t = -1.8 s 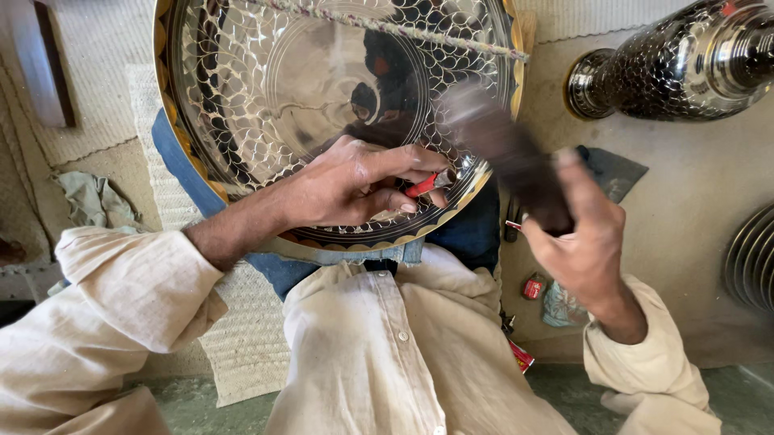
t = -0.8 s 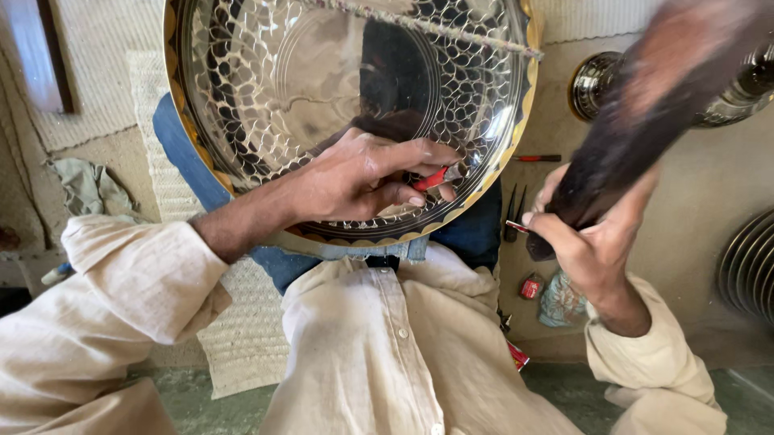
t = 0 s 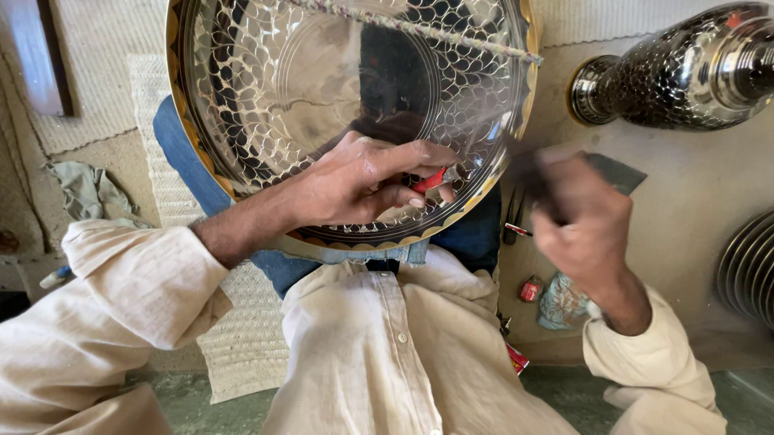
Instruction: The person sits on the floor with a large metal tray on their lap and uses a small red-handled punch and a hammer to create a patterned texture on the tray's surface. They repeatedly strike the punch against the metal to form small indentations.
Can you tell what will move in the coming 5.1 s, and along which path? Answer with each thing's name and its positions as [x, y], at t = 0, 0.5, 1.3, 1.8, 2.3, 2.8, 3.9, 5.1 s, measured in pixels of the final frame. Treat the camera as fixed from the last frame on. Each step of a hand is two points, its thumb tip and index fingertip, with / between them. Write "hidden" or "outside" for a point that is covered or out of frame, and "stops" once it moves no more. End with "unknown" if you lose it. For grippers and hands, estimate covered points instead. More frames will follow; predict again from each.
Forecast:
red-handled metal punch: [431, 181] [413, 126] [422, 172] [426, 168] [420, 175] [425, 176] [417, 168] [420, 167]
dark wooden mallet stick: [508, 160] [609, 157] [578, 143] [554, 111] [468, 141] [516, 125] [483, 151] [581, 106]
left hand: [424, 202]/[455, 153] [417, 156]/[427, 104] [419, 197]/[442, 146] [417, 195]/[441, 144] [419, 197]/[440, 148] [417, 199]/[442, 150] [416, 195]/[435, 141] [414, 195]/[439, 144]
right hand: [539, 207]/[582, 138] [510, 205]/[570, 163] [539, 200]/[594, 135] [540, 188]/[596, 99] [539, 184]/[555, 120] [542, 190]/[560, 126] [552, 200]/[568, 163] [530, 195]/[562, 118]

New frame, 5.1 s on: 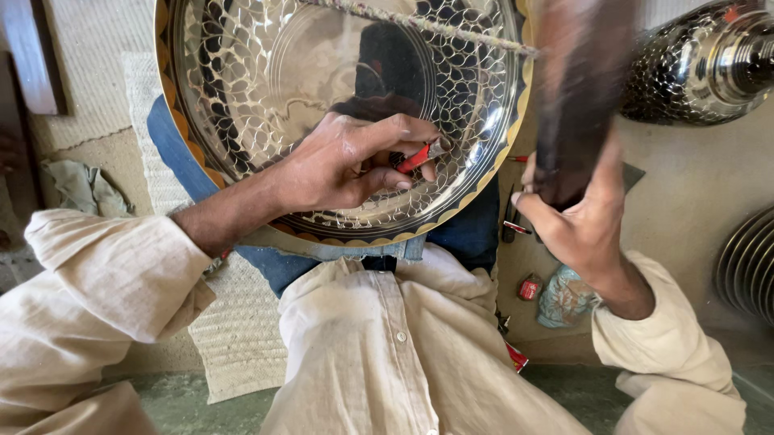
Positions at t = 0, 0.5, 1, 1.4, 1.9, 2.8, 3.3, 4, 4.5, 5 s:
red-handled metal punch: [416, 158] [417, 159] [419, 162] [418, 164] [420, 163] [416, 154] [416, 156] [412, 162] [411, 161] [405, 128]
dark wooden mallet stick: [578, 97] [484, 134] [539, 117] [519, 137] [512, 136] [570, 91] [558, 102] [478, 150] [490, 144] [565, 147]
left hand: [410, 187]/[435, 134] [412, 187]/[436, 135] [411, 187]/[436, 137] [407, 187]/[439, 137] [408, 183]/[435, 141] [410, 181]/[431, 129] [403, 181]/[433, 133] [405, 181]/[434, 137] [401, 171]/[435, 133] [399, 157]/[414, 99]
right hand: [527, 188]/[559, 109] [533, 178]/[552, 127] [538, 178]/[560, 122] [542, 188]/[561, 122] [535, 190]/[573, 122] [531, 175]/[569, 101] [524, 185]/[559, 118] [523, 190]/[548, 141] [528, 197]/[543, 146] [477, 198]/[514, 166]

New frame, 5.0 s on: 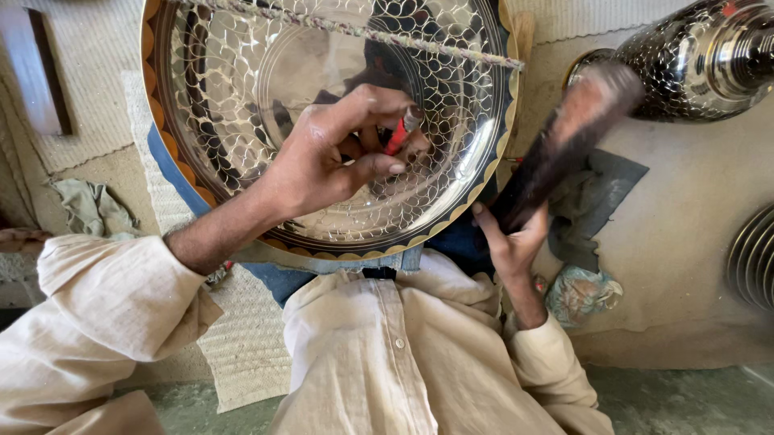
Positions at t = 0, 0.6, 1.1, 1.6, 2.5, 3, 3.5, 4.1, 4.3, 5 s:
red-handled metal punch: [398, 135] [399, 148] [402, 155] [405, 156] [406, 157] [401, 160] [403, 157] stops
dark wooden mallet stick: [562, 147] [661, 145] [674, 200] [543, 109] [534, 99] [471, 132] [531, 92] [530, 94] [536, 93] [568, 79]
left hand: [394, 164]/[405, 108] [398, 181]/[407, 122] [400, 183]/[414, 126] [403, 183]/[419, 125] [400, 183]/[415, 130] [401, 184]/[414, 128] [402, 186]/[413, 129] stops
right hand: [476, 200]/[511, 168] [530, 206]/[589, 164] [588, 206]/[748, 181] [539, 177]/[552, 128] [537, 167]/[549, 104] [533, 160]/[536, 98] [528, 173]/[538, 91] [531, 176]/[544, 98] [537, 168]/[548, 101] [532, 168]/[552, 91]

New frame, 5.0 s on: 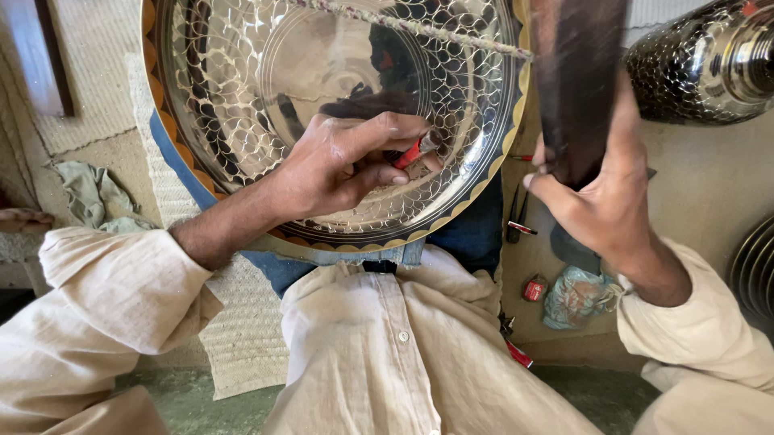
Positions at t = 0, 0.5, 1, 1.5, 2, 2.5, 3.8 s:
dark wooden mallet stick: [578, 79] [475, 130] [490, 116] [537, 86] [561, 78] [476, 137] [489, 131]
right hand: [538, 168]/[562, 90] [535, 162]/[554, 104] [537, 155]/[541, 98] [536, 164]/[566, 86] [534, 171]/[541, 93] [537, 178]/[536, 109] [545, 174]/[534, 116]

